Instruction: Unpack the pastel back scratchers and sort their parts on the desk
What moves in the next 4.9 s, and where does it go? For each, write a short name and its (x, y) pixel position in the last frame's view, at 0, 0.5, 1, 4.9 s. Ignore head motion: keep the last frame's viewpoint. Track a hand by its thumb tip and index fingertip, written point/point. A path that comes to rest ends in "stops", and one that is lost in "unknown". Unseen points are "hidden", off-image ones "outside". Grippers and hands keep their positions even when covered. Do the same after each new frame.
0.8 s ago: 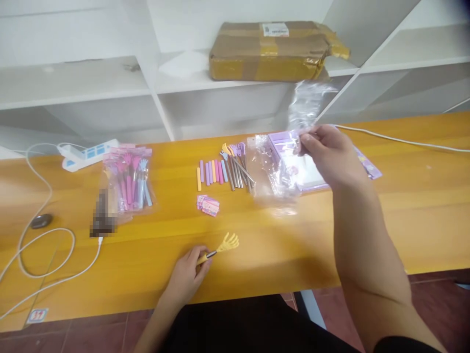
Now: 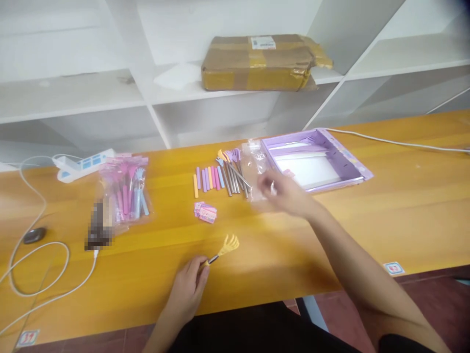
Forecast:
yellow back scratcher: (219, 254) (258, 282) (257, 282) (243, 174)
yellow handle sleeve: (203, 265) (209, 274) (215, 283) (196, 188)
left hand: (205, 265)/(209, 263) (228, 285)/(229, 288) (216, 285)/(212, 291) unknown
right hand: (262, 188)/(263, 190) (235, 274)/(250, 290) (244, 276)/(262, 293) (245, 179)/(244, 174)

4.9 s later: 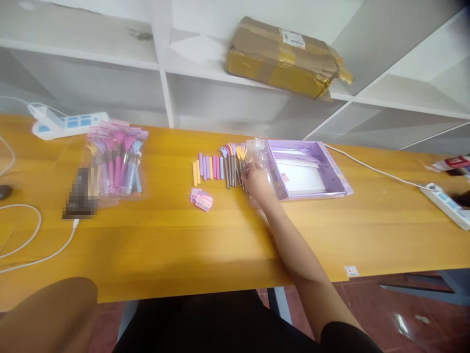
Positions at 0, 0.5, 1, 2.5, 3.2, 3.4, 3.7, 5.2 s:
pink back scratcher: hidden hidden hidden (112, 155) (206, 238) (202, 236) (199, 237) (227, 234)
pink handle sleeve: hidden hidden hidden hidden hidden (175, 251) (176, 246) (207, 238)
clear plastic wrapper: hidden hidden hidden (109, 144) (211, 234) (207, 233) (206, 233) (312, 196)
pink label card: hidden hidden hidden (106, 108) (239, 217) (236, 213) (234, 217) (194, 208)
right hand: (245, 173)/(244, 169) (243, 190)/(239, 188) (247, 206)/(241, 205) (253, 204)/(249, 204) (241, 223)/(243, 204) (242, 218)/(245, 206) (254, 218)/(252, 220) (310, 192)/(298, 201)

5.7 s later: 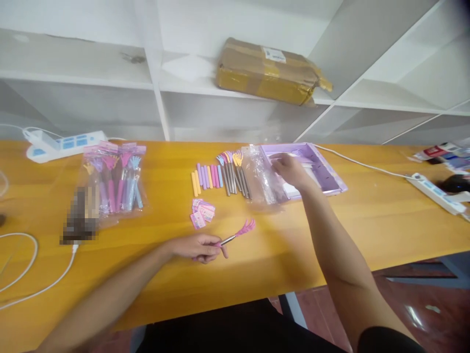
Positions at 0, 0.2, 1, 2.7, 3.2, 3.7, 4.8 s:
pink back scratcher: (232, 237) (232, 236) (246, 254) (271, 179) (244, 174) stops
pink handle sleeve: (213, 246) (213, 245) (221, 253) (182, 181) (192, 181) stops
pink back scratcher: hidden hidden hidden hidden hidden (111, 178) (220, 252)
clear plastic wrapper: hidden hidden hidden hidden hidden (111, 173) (225, 249)
left hand: (222, 252)/(225, 259) (222, 251)/(224, 259) (228, 256)/(221, 259) (186, 186)/(181, 176) (154, 190)/(154, 179) (127, 179)/(116, 171) (226, 256)/(231, 236)
right hand: (276, 162)/(272, 160) (267, 165)/(266, 164) (228, 267)/(237, 265) (269, 175)/(283, 184) (244, 172)/(243, 171) (270, 199)/(273, 208) (250, 233)/(251, 219)

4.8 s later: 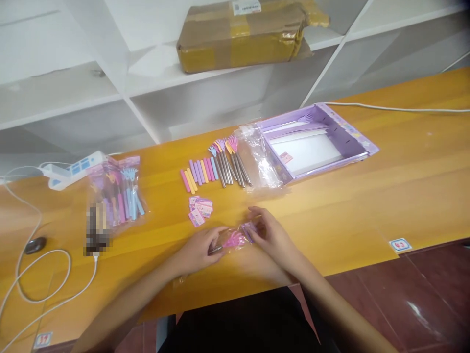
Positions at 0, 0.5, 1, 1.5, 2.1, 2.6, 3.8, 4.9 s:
pink back scratcher: (218, 249) (211, 249) (207, 254) (202, 255) (197, 266) (200, 262) (221, 232) (220, 233)
pink handle sleeve: hidden hidden hidden hidden (169, 273) (174, 270) (207, 246) (207, 246)
clear plastic wrapper: (222, 246) (217, 248) (214, 252) (211, 253) (213, 263) (216, 257) (261, 155) (258, 165)
pink label card: (248, 231) (245, 236) (240, 246) (239, 246) (218, 210) (184, 214) stops
left hand: (225, 253)/(229, 231) (219, 254)/(227, 232) (215, 263)/(229, 238) (208, 266)/(224, 241) (202, 280)/(212, 268) (204, 277)/(216, 260) (213, 254)/(218, 259) (214, 251)/(218, 257)
right hand: (247, 226)/(247, 211) (256, 222)/(250, 230) (237, 240)/(236, 240) (237, 239)/(238, 240) (217, 205)/(223, 208) (233, 237)/(236, 238) (267, 143)/(267, 138) (239, 151)/(242, 140)

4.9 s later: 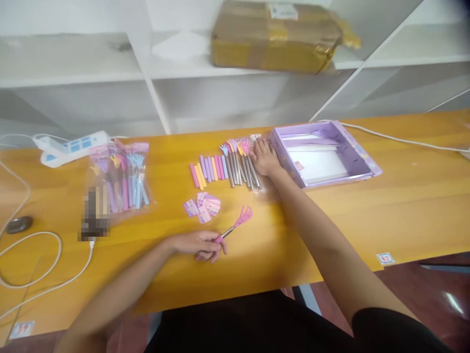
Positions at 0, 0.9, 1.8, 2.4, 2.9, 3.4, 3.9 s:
pink back scratcher: (230, 229) (258, 261) (291, 278) (279, 274) (290, 273) (283, 268) (352, 248)
pink handle sleeve: (216, 241) (232, 253) (244, 272) (235, 271) (239, 271) (235, 265) (165, 204)
left hand: (224, 247)/(225, 254) (231, 252)/(223, 255) (242, 271)/(229, 275) (233, 273)/(219, 276) (237, 271)/(223, 276) (231, 267)/(218, 271) (165, 196)/(160, 204)
right hand: (251, 152)/(255, 141) (236, 248)/(249, 263) (251, 275)/(274, 284) (249, 264)/(267, 286) (250, 261)/(263, 283) (248, 256)/(262, 277) (304, 235)/(314, 257)

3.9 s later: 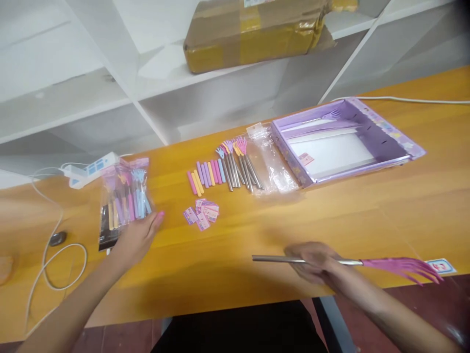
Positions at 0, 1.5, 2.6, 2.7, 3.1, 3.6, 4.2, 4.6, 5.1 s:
pink back scratcher: (349, 263) (250, 166) stops
pink handle sleeve: (158, 219) (185, 186) stops
blue back scratcher: hidden (136, 197) (155, 222) (189, 252) (199, 272) (197, 273) (197, 274) (190, 281) (210, 268)
clear plastic wrapper: hidden (136, 194) (161, 214) (201, 241) (209, 265) (206, 266) (208, 267) (205, 273) (262, 223)
pink label card: hidden hidden (176, 187) (228, 217) (242, 245) (235, 244) (239, 243) (208, 218) (208, 218)
left hand: (160, 211)/(159, 218) (184, 213)/(182, 206) (164, 218)/(169, 211) (191, 251)/(207, 236) (232, 260)/(239, 244) (230, 257)/(234, 257) (228, 261)/(234, 257) (227, 275)/(232, 266) (212, 287)/(226, 278)
right hand: (294, 246)/(314, 270) (266, 200)/(272, 207) (269, 228)/(271, 228) (252, 246)/(256, 218) (237, 246)/(235, 232) (242, 239)/(233, 231) (245, 237)/(245, 241) (219, 218)/(218, 207) (263, 219)/(266, 224)

